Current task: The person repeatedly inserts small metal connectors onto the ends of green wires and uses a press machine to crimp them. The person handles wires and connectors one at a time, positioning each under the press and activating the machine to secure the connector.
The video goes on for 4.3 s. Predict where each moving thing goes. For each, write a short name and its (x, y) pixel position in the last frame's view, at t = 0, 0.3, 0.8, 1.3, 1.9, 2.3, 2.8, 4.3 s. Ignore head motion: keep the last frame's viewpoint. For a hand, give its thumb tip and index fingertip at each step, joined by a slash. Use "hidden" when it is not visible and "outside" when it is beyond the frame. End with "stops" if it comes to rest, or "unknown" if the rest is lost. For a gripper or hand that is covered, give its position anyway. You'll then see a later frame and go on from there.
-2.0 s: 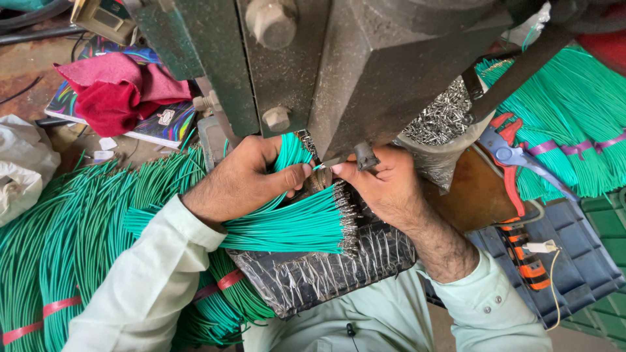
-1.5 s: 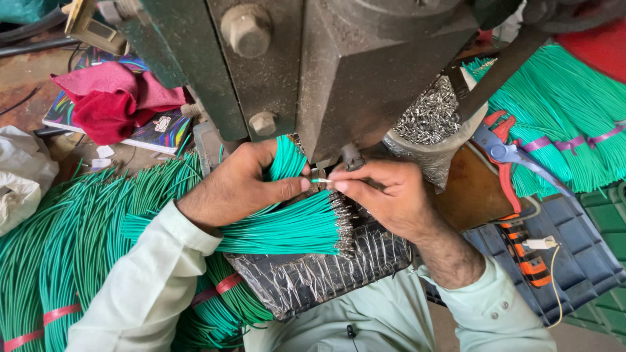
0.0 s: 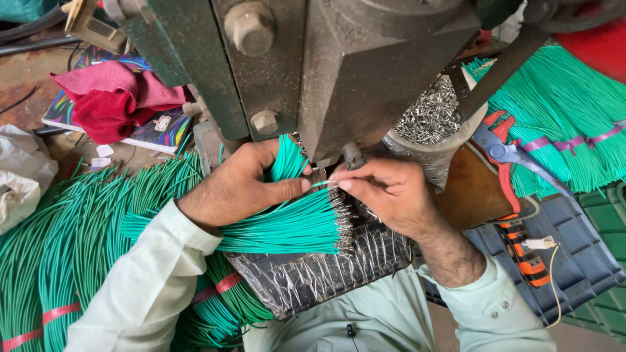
left hand: (307, 189)/(304, 177) (309, 176)/(305, 182) (304, 177)/(301, 182) (302, 176)/(299, 180) (302, 176)/(298, 178) (302, 176)/(299, 176) (307, 178)/(301, 182) (304, 189)/(304, 173)
right hand: (346, 185)/(339, 176) (381, 201)/(379, 190) (347, 170)/(345, 168) (339, 165)/(340, 166) (332, 170)/(340, 173) (334, 173)/(335, 171) (369, 191)/(369, 183) (375, 193)/(370, 183)

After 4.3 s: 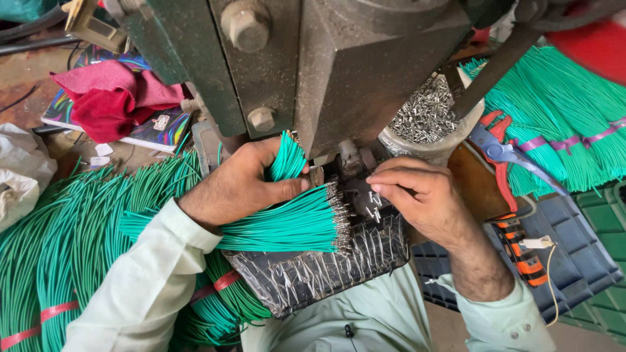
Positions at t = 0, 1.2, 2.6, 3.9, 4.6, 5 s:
left hand: (304, 188)/(304, 171) (298, 172)/(294, 178) (300, 175)/(300, 177) (301, 176)/(299, 178) (308, 186)/(303, 174) (307, 175)/(304, 179)
right hand: (375, 191)/(371, 182) (337, 164)/(338, 163) (335, 169)/(342, 171) (347, 172)/(345, 162) (348, 185)/(340, 177) (383, 205)/(386, 197)

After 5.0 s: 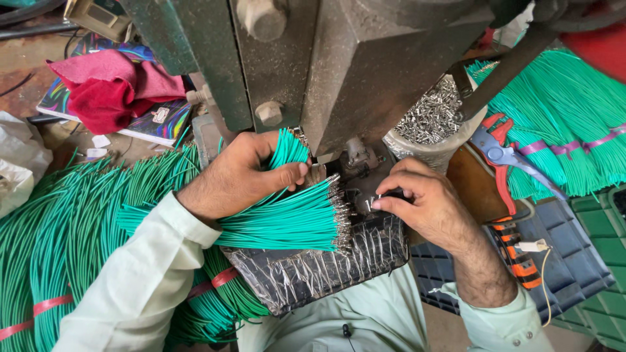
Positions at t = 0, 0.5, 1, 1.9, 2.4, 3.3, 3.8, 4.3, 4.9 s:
left hand: (304, 171)/(301, 175) (298, 171)/(302, 170) (298, 170)/(291, 176) (295, 171)/(301, 167) (296, 174)/(301, 170) (300, 174)/(296, 176) (295, 175)/(300, 171) (308, 187)/(306, 169) (307, 177)/(307, 168)
right hand: (379, 201)/(382, 194) (340, 164)/(345, 163) (337, 164)/(333, 161) (356, 163)/(350, 159) (332, 166)/(337, 167) (364, 177)/(362, 173) (332, 168)/(339, 170) (351, 179)/(344, 170) (440, 102)/(433, 94)

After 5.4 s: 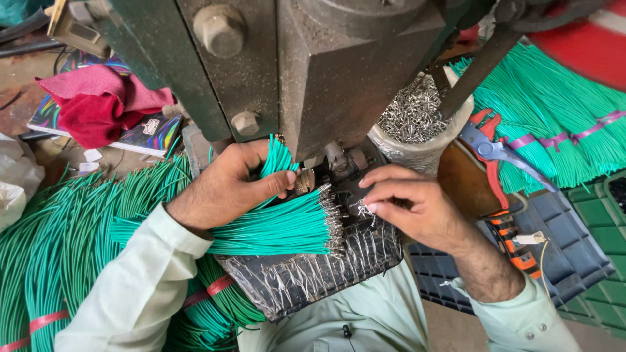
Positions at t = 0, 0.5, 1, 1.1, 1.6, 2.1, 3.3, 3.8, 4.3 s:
right hand: (373, 206)/(369, 201) (327, 170)/(327, 167) (321, 172)/(320, 171) (324, 182)/(321, 175) (362, 216)/(365, 208) (329, 174)/(327, 170) (359, 198)/(358, 192) (324, 173)/(326, 173) (320, 177)/(320, 174)

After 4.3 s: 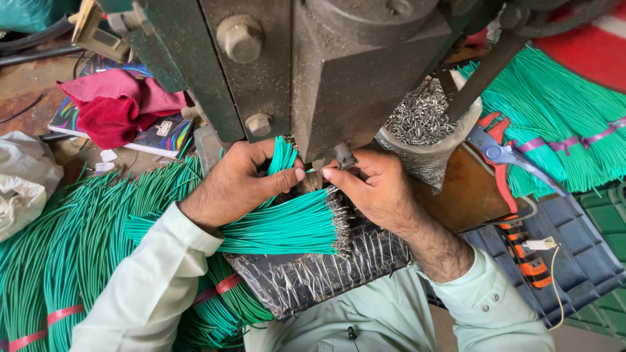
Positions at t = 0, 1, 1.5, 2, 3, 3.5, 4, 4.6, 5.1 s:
right hand: (329, 176)/(329, 172) (331, 172)/(334, 172) (331, 175)/(331, 172) (374, 195)/(373, 184) (330, 176)/(330, 174) (366, 200)/(366, 193) (347, 172)/(344, 166) (329, 173)/(331, 172) (379, 208)/(380, 200)

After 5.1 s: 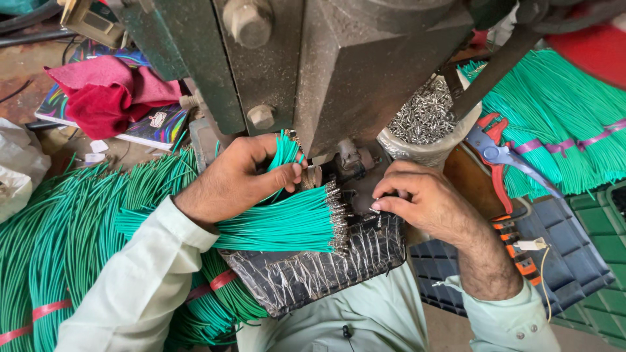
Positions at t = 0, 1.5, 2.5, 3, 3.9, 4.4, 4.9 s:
left hand: (300, 173)/(301, 174) (298, 173)/(298, 167) (296, 173)/(294, 176) (298, 172)/(296, 178) (295, 178)/(297, 178) (301, 190)/(298, 175) (300, 180)/(297, 171)
right hand: (378, 204)/(379, 196) (379, 211)/(371, 202) (329, 165)/(331, 164) (363, 204)/(358, 196) (327, 169)/(334, 170) (349, 189)/(342, 182) (362, 186)/(357, 181)

